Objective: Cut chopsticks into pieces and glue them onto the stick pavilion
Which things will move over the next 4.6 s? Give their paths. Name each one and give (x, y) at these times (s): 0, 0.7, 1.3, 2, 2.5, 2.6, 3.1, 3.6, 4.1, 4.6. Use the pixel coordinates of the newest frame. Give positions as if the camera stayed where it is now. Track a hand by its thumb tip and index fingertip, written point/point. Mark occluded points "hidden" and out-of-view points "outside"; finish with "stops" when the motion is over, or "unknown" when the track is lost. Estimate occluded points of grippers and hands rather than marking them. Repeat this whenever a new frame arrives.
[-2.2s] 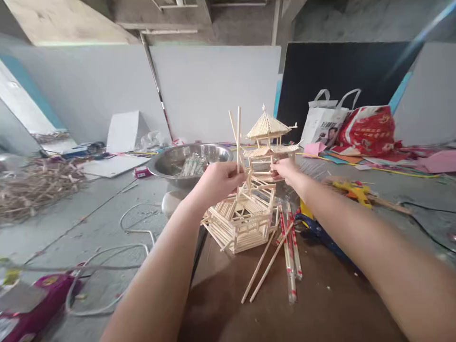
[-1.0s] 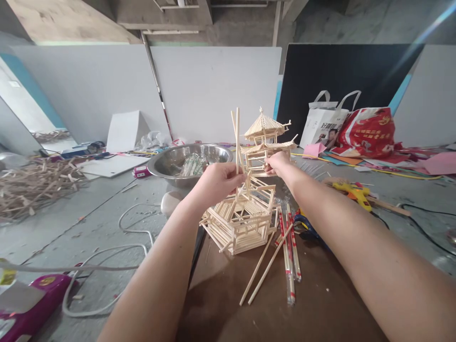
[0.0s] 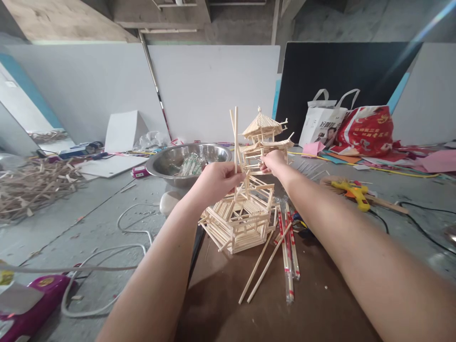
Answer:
stick pavilion top with tiered pointed roof: (262, 145) (262, 144) (263, 145) (268, 149) stops
bare wooden chopstick: (239, 155) (236, 155) (237, 154) (240, 155) (240, 155) (241, 155) (240, 156) (250, 156) stops
left hand: (242, 178)/(241, 184) (241, 177)/(239, 184) (240, 179)/(240, 185) (244, 178)/(241, 184) (244, 178)/(241, 184) (245, 178)/(242, 184) (243, 178)/(242, 184) (244, 176)/(242, 182) (245, 176)/(245, 183) (251, 178)/(252, 174)
right hand: (259, 157)/(259, 162) (258, 155)/(260, 160) (258, 160)/(260, 166) (265, 172)/(267, 177) (268, 179)/(270, 182) (271, 173)/(273, 178) (245, 191)/(250, 194) (249, 186)/(250, 192) stops

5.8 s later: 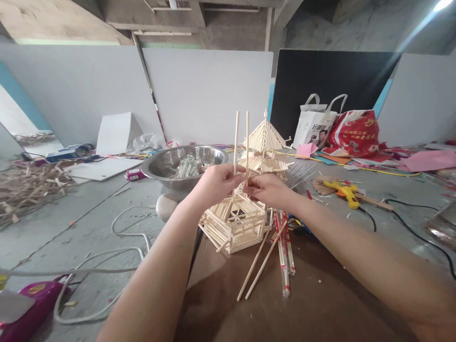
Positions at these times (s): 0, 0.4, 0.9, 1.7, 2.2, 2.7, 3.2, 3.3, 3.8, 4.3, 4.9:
bare wooden chopstick: (235, 160) (234, 159) (235, 160) (235, 156) (244, 148) (299, 202) (288, 237) (288, 242) (281, 239) (267, 227) (275, 231)
bare wooden chopstick: (247, 160) (246, 159) (246, 159) (240, 156) (252, 146) (304, 200) (294, 236) (293, 241) (283, 239) (270, 227) (278, 231)
left hand: (245, 178)/(245, 177) (243, 178)/(244, 176) (244, 178)/(245, 179) (246, 177)/(246, 176) (260, 175)/(257, 180) (319, 224)/(313, 231) (310, 268)/(310, 260) (309, 273)/(309, 264) (302, 268)/(302, 274) (281, 250)/(276, 260) (283, 253)/(281, 261)
right hand: (244, 189)/(249, 197) (245, 189)/(249, 197) (244, 190)/(250, 198) (239, 189)/(234, 193) (251, 191)/(253, 196) (305, 238)/(303, 246) (296, 278)/(287, 282) (294, 282)/(285, 284) (284, 277)/(284, 276) (285, 281)/(289, 282) (291, 248)/(280, 236)

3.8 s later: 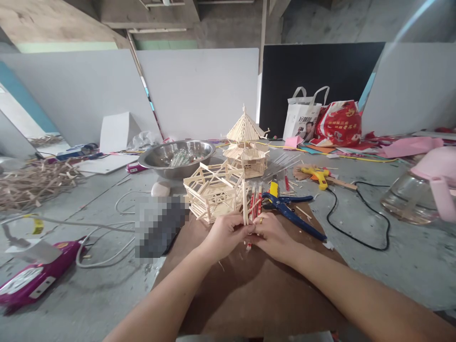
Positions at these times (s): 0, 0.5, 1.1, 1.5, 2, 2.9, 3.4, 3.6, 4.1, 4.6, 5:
bare wooden chopstick: (244, 211) (234, 203) (239, 205) (240, 203) (244, 200) (255, 194) (256, 193) (253, 192) (244, 189) (218, 137) (210, 149)
bare wooden chopstick: (247, 211) (236, 203) (241, 205) (242, 203) (246, 200) (258, 193) (259, 193) (257, 192) (246, 189) (221, 138) (212, 148)
left hand: (253, 228)/(256, 234) (243, 218)/(240, 227) (245, 221)/(244, 228) (245, 222)/(244, 229) (250, 227)/(242, 237) (252, 226)/(245, 240) (253, 227)/(246, 240) (253, 226)/(250, 239) (251, 224)/(250, 235) (248, 224)/(252, 230) (194, 191)/(196, 181)
right hand: (245, 239)/(248, 240) (248, 243)/(252, 245) (248, 215)/(242, 208) (237, 210)/(237, 212) (239, 204)/(241, 207) (251, 204)/(254, 207) (254, 193)/(257, 196) (250, 199)/(252, 201) (238, 199)/(240, 199) (215, 139)/(219, 144) (206, 149)/(209, 154)

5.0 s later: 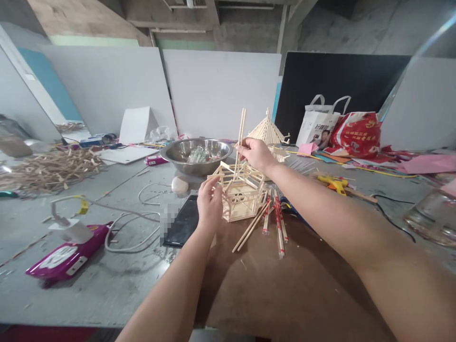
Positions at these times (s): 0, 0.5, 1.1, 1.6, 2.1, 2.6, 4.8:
bare wooden chopstick: (239, 146) (235, 149) (236, 148) (234, 148) (233, 149) (233, 148) (273, 162)
bare wooden chopstick: (241, 146) (237, 149) (238, 148) (236, 148) (235, 149) (235, 148) (276, 162)
left hand: (219, 186)/(221, 177) (230, 190)/(225, 173) (235, 192)/(228, 174) (234, 190)/(229, 176) (234, 189)/(231, 177) (233, 190)/(230, 177) (235, 192)/(234, 181)
right hand: (235, 146)/(236, 152) (232, 149)/(233, 154) (232, 147)/(234, 152) (233, 149)/(231, 152) (232, 149)/(229, 151) (228, 149)/(228, 152) (274, 158)/(271, 156)

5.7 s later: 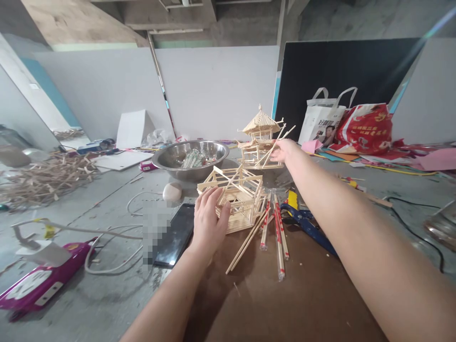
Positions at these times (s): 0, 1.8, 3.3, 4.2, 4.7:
stick pavilion top with tiered pointed roof: (261, 141) (265, 149) stops
bare wooden chopstick: (272, 148) (275, 165) (228, 150) (228, 155) (226, 157)
bare wooden chopstick: (277, 146) (277, 163) (234, 150) (233, 155) (232, 157)
left hand: (227, 206)/(225, 191) (228, 206)/(223, 191) (224, 203)/(223, 188) (211, 198)/(207, 182) (225, 171)/(227, 169)
right hand: (273, 144)/(269, 142) (271, 160)/(272, 163) (226, 147)/(230, 154) (225, 152)/(229, 159) (223, 153)/(227, 160)

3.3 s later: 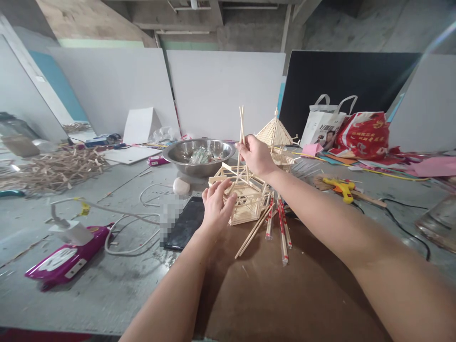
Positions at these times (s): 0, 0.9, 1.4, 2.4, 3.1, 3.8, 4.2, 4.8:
bare wooden chopstick: (244, 146) (244, 151) (243, 152) (243, 149) (244, 150) (248, 140) (285, 129) (301, 239)
left hand: (233, 195)/(232, 181) (222, 189)/(218, 175) (236, 165)/(237, 164) (238, 158)/(240, 161) stops
right hand: (237, 144)/(240, 150) (237, 147)/(240, 154) (235, 149)/(237, 155) (234, 148)/(237, 154) (235, 150)/(237, 155) (239, 141)/(238, 142) (281, 118)/(274, 125) (286, 214)/(284, 194)

